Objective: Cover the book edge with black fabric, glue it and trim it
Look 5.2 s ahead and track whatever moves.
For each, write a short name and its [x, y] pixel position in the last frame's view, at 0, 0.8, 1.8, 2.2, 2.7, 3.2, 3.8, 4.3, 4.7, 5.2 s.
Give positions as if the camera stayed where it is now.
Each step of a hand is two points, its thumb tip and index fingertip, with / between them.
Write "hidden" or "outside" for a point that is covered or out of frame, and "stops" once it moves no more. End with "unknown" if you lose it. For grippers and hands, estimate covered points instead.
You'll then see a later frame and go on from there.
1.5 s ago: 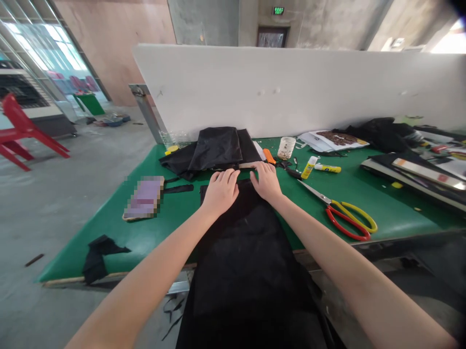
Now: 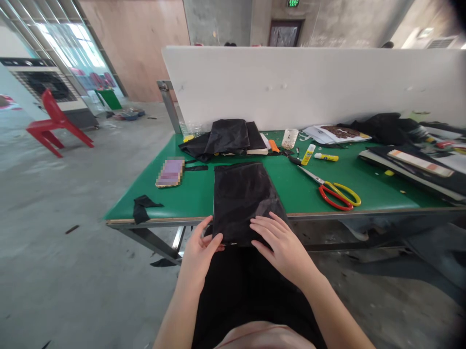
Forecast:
left hand: [224, 232]/[211, 217] [210, 234]/[211, 231] [227, 236]/[229, 239] [230, 233]/[229, 241] [230, 236]/[231, 247] [225, 238]/[230, 247] [219, 232]/[229, 246] [220, 234]/[225, 247] [219, 234]/[221, 252] [220, 234]/[222, 251]
right hand: [256, 241]/[249, 227] [245, 236]/[233, 231] [237, 236]/[238, 239] [239, 236]/[242, 243] [238, 243]/[236, 237] [236, 237]/[236, 241] [237, 238]/[234, 241] [235, 240]/[231, 239] [236, 239]/[231, 240] [240, 237]/[243, 245]

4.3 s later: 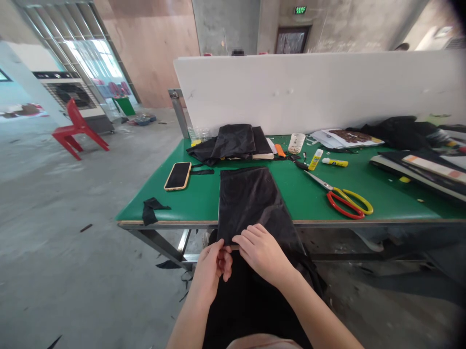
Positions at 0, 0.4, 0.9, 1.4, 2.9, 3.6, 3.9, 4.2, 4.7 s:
left hand: [225, 238]/[230, 252] [223, 238]/[225, 257] [224, 239]/[226, 256] [219, 241]/[228, 262] [234, 239]/[235, 225] [243, 237]/[241, 226] [240, 238]/[238, 227] [241, 239]/[234, 227] [237, 241]/[235, 238]
right hand: [240, 245]/[235, 245] [240, 245]/[235, 245] [245, 242]/[248, 251] [296, 231]/[290, 226] [250, 224]/[253, 228] [253, 238]/[245, 228] [253, 238]/[246, 230] [254, 239]/[246, 234] [243, 242]/[237, 240]

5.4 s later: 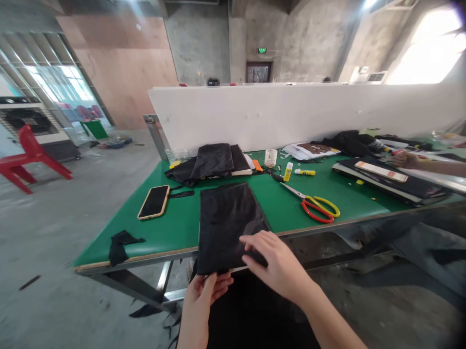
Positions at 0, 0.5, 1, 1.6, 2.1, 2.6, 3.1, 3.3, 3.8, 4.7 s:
book covered in black fabric: [231, 225] [233, 227] [231, 226] [229, 226] [228, 227] [232, 229] [251, 215] [256, 218] [254, 223] [231, 232]
yellow glue stick with white top: [288, 172] [288, 172] [290, 166] [256, 261] [250, 276] [311, 225] [386, 224] [428, 231] [406, 234] [349, 225]
left hand: [219, 269]/[219, 274] [219, 274]/[219, 282] [202, 281]/[204, 280] [204, 278]/[204, 272] [211, 275]/[214, 275] [232, 246]/[233, 236] [299, 238]/[292, 211] [316, 258]/[317, 235] [233, 276]/[236, 270] [201, 272]/[201, 259]
right hand: [248, 259]/[240, 243] [290, 171]/[297, 167] [286, 168]/[289, 169] [258, 265]/[252, 257] [250, 284]/[244, 268] [283, 218]/[281, 215] [354, 211]/[353, 209] [389, 214]/[393, 212] [377, 221]/[382, 224] [330, 224]/[331, 224]

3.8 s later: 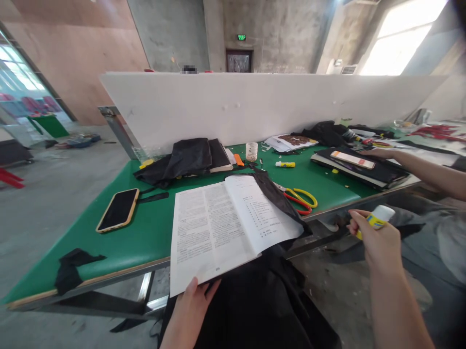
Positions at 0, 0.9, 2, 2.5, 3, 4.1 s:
book covered in black fabric: [232, 223] [208, 235] [200, 229] [201, 228] [199, 229] [197, 227]
yellow glue stick with white top: [375, 221] [324, 217] [298, 229] [293, 218] [280, 214] [272, 206]
left hand: [209, 286]/[213, 277] [172, 287]/[172, 271] [269, 237]/[268, 230] [264, 227]/[260, 231] [258, 224]/[258, 225] [259, 238]/[261, 227]
right hand: [350, 211]/[354, 213] [306, 218]/[308, 217] [294, 227]/[295, 223] [287, 216]/[290, 217] [276, 214]/[278, 214] [267, 207]/[273, 213]

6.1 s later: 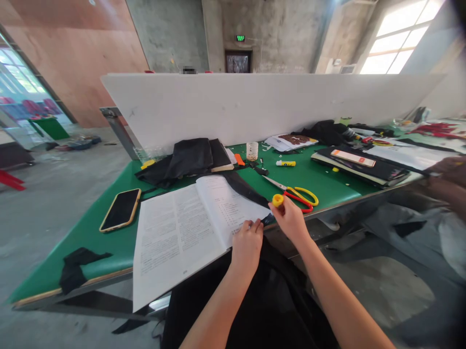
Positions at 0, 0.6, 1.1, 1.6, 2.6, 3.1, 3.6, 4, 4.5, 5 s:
yellow glue stick with white top: [278, 204] [323, 208] [288, 178] [261, 184] stops
left hand: [259, 233]/[263, 225] [258, 234]/[263, 224] [258, 233]/[263, 224] [258, 233]/[263, 224] [259, 225]/[263, 224] [267, 223]/[272, 217] [259, 224]/[262, 224] [256, 222]/[260, 222] [272, 223]/[270, 221] [263, 220]/[266, 221]
right hand: [272, 205]/[276, 204] [318, 206]/[316, 205] [279, 181]/[286, 185] [272, 179]/[266, 179] [277, 215]/[274, 216] [276, 215]/[277, 219] [274, 214]/[274, 219] [278, 216]/[274, 218] [280, 215]/[277, 218] [280, 216]/[272, 216]

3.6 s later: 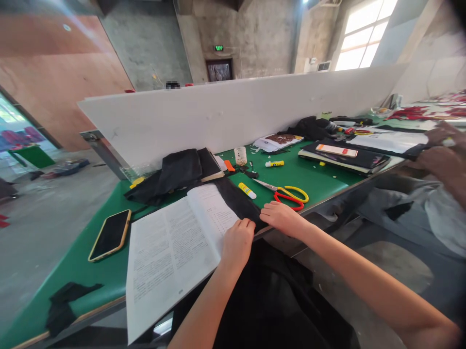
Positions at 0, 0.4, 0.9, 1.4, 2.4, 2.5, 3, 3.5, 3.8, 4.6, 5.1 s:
left hand: [252, 230]/[255, 229] [249, 228]/[253, 228] [264, 226]/[262, 225] [255, 224]/[258, 226] [256, 235]/[259, 237] [257, 237]/[261, 235] [250, 238]/[261, 227] [253, 239]/[262, 230] [254, 239]/[263, 230] [254, 241]/[262, 230] [259, 240]/[263, 227]
right hand: [266, 218]/[267, 222] [270, 218]/[267, 221] [273, 217]/[269, 221] [272, 218]/[265, 219] [268, 223]/[271, 227] [270, 223]/[271, 226] [287, 229]/[267, 223] [247, 190]/[252, 202] [242, 196]/[250, 207] [249, 170]/[261, 181] [238, 193]/[238, 194]

